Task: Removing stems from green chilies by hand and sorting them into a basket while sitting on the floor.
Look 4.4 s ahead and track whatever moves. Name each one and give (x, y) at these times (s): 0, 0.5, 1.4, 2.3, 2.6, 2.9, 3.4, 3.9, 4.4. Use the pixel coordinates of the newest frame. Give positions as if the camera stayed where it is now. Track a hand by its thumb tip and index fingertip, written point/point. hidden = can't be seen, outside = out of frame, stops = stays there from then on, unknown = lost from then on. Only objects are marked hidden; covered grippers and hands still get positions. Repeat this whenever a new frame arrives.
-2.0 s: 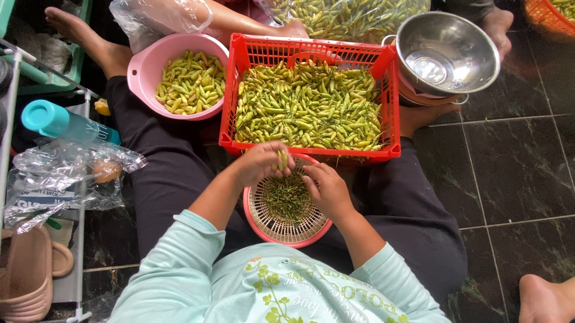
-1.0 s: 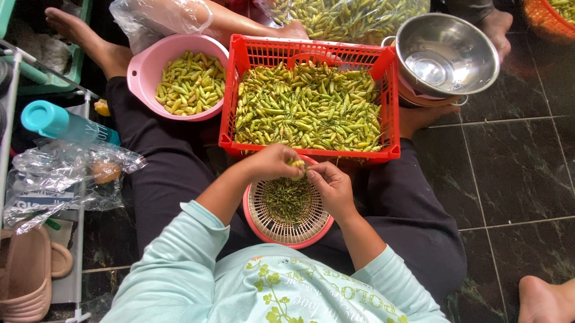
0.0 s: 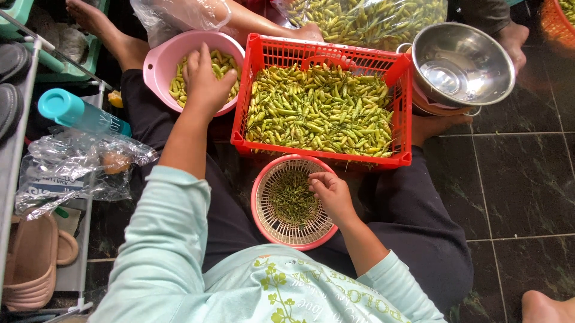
green chili: hidden hidden (309, 176) (301, 188) hidden hidden hidden hidden hidden
left hand: (231, 74)/(203, 45) (304, 133)/(294, 133) (310, 187)/(317, 159) (304, 193)/(319, 168) (292, 126)/(295, 121) (299, 134)/(305, 131) (315, 180)/(315, 174) (227, 96)/(223, 75) (309, 125)/(315, 121)
right hand: (315, 183)/(309, 178) (313, 184)/(311, 181) (316, 178)/(317, 177) (317, 183)/(315, 186) (308, 195)/(306, 184) (308, 191)/(309, 181) (322, 174)/(321, 173) (315, 182)/(312, 174) (313, 184)/(312, 177)

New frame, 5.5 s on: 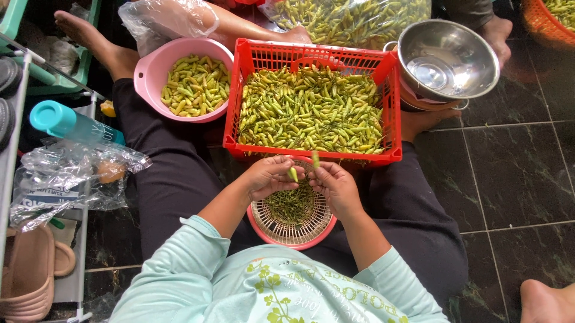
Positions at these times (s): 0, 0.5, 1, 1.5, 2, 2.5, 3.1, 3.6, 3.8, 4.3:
small bunch of green chilies: (293, 173) (292, 178) (296, 180) (291, 180) (291, 189) (298, 186) hidden hidden hidden hidden
left hand: (291, 162)/(293, 164) (290, 168)/(291, 173) (278, 158)/(302, 165) (304, 183)/(302, 179) (301, 200)/(301, 193) (303, 197)/(301, 189) (283, 170)/(287, 167) (233, 70)/(232, 60) (295, 119)/(299, 102) (279, 108)/(289, 107)
right hand: (319, 168)/(316, 165) (301, 184)/(300, 185) (292, 193)/(300, 190) (308, 179)/(306, 178) (296, 188)/(297, 177) (307, 182)/(308, 180) (306, 179)/(305, 179) (307, 182)/(304, 179) (305, 184)/(304, 181) (308, 181)/(307, 177)

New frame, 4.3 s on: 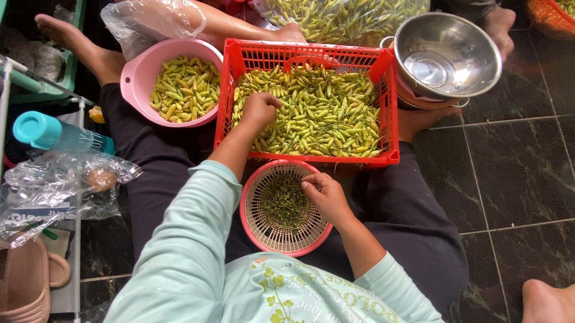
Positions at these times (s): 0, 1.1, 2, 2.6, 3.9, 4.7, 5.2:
handful of green chilies: hidden (289, 186) (286, 205) (293, 201) (276, 180) (288, 180) (278, 180)
left hand: (274, 110)/(284, 108) (279, 179)/(277, 170) (277, 168)/(297, 177) (305, 195)/(301, 187) (276, 167)/(279, 168) (299, 190)/(296, 179) (283, 181)/(285, 172)
right hand: (304, 186)/(303, 182) (290, 194)/(294, 180) (291, 202)/(291, 196) (302, 187)/(304, 187) (299, 192)/(299, 183) (299, 183)/(299, 182) (298, 197)/(297, 187)

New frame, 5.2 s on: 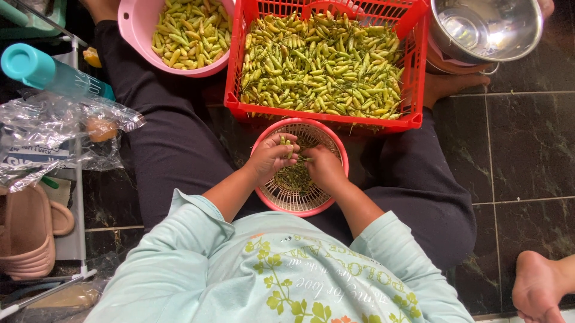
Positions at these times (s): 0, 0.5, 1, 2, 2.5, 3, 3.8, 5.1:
handful of green chilies: (287, 145) (286, 155) (282, 146) (291, 156) (206, 52) hidden hidden hidden
small bunch of green chilies: hidden hidden hidden hidden hidden hidden (313, 120) (296, 151)
left hand: (292, 147)/(294, 137) (300, 164)/(293, 156) (296, 151)/(295, 144) (301, 164)/(297, 162) (194, 34)/(205, 30) (297, 83)/(304, 72) (303, 108)/(308, 106) (294, 144)/(293, 144)
right hand: (305, 166)/(304, 156) (305, 155)/(305, 156) (308, 163)/(305, 159) (300, 157)/(303, 157) (307, 160)/(305, 157) (306, 162)/(305, 159) (324, 133)/(323, 122) (300, 161)/(300, 159)

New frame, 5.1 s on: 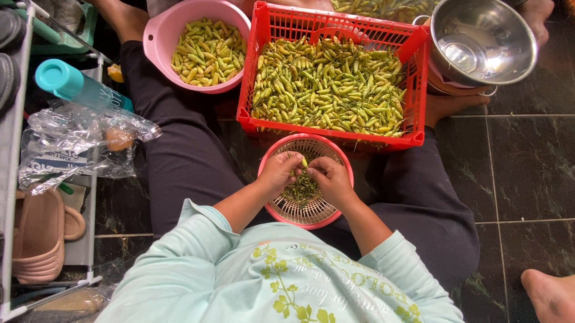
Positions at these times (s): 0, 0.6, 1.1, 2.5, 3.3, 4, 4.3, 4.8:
small bunch of green chilies: (304, 162) (299, 165) (307, 168) (308, 175) hidden hidden hidden hidden
left hand: (302, 156)/(301, 156) (298, 156)/(303, 156) (307, 166)/(310, 163) (309, 180)/(314, 175) (263, 38)/(263, 25) (321, 93)/(320, 90) (326, 132)/(325, 127) (310, 147)/(314, 145)
right hand: (308, 173)/(307, 170) (297, 176)/(302, 172) (315, 161)/(313, 165) (316, 171)/(318, 163) (323, 161)/(318, 160) (328, 148)/(329, 139) (324, 149)/(324, 145) (315, 162)/(313, 163)

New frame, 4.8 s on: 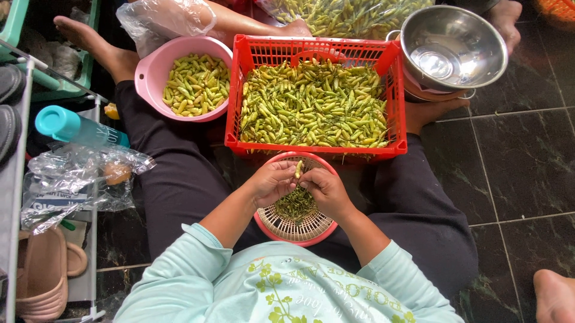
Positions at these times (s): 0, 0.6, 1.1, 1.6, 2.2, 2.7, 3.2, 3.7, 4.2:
pale green chili: (298, 169) (290, 182) hidden hidden hidden hidden hidden hidden hidden
handful of green chilies: hidden hidden hidden hidden (283, 113) (299, 178) (294, 176) (289, 179) (287, 175)
left hand: (294, 167)/(299, 165) (286, 178)/(295, 168) (223, 71)/(215, 57) (271, 113)/(272, 107) (277, 111)/(284, 103) (301, 174)/(306, 170) (305, 188)/(305, 182) (291, 177)/(293, 171) (301, 175)/(298, 177)
right hand: (300, 182)/(298, 183) (312, 176)/(310, 171) (302, 193)/(305, 187) (302, 193)/(303, 189) (312, 175)/(309, 169) (303, 174)/(304, 169) (300, 182)/(301, 176) (314, 169)/(313, 167) (302, 183)/(303, 181)

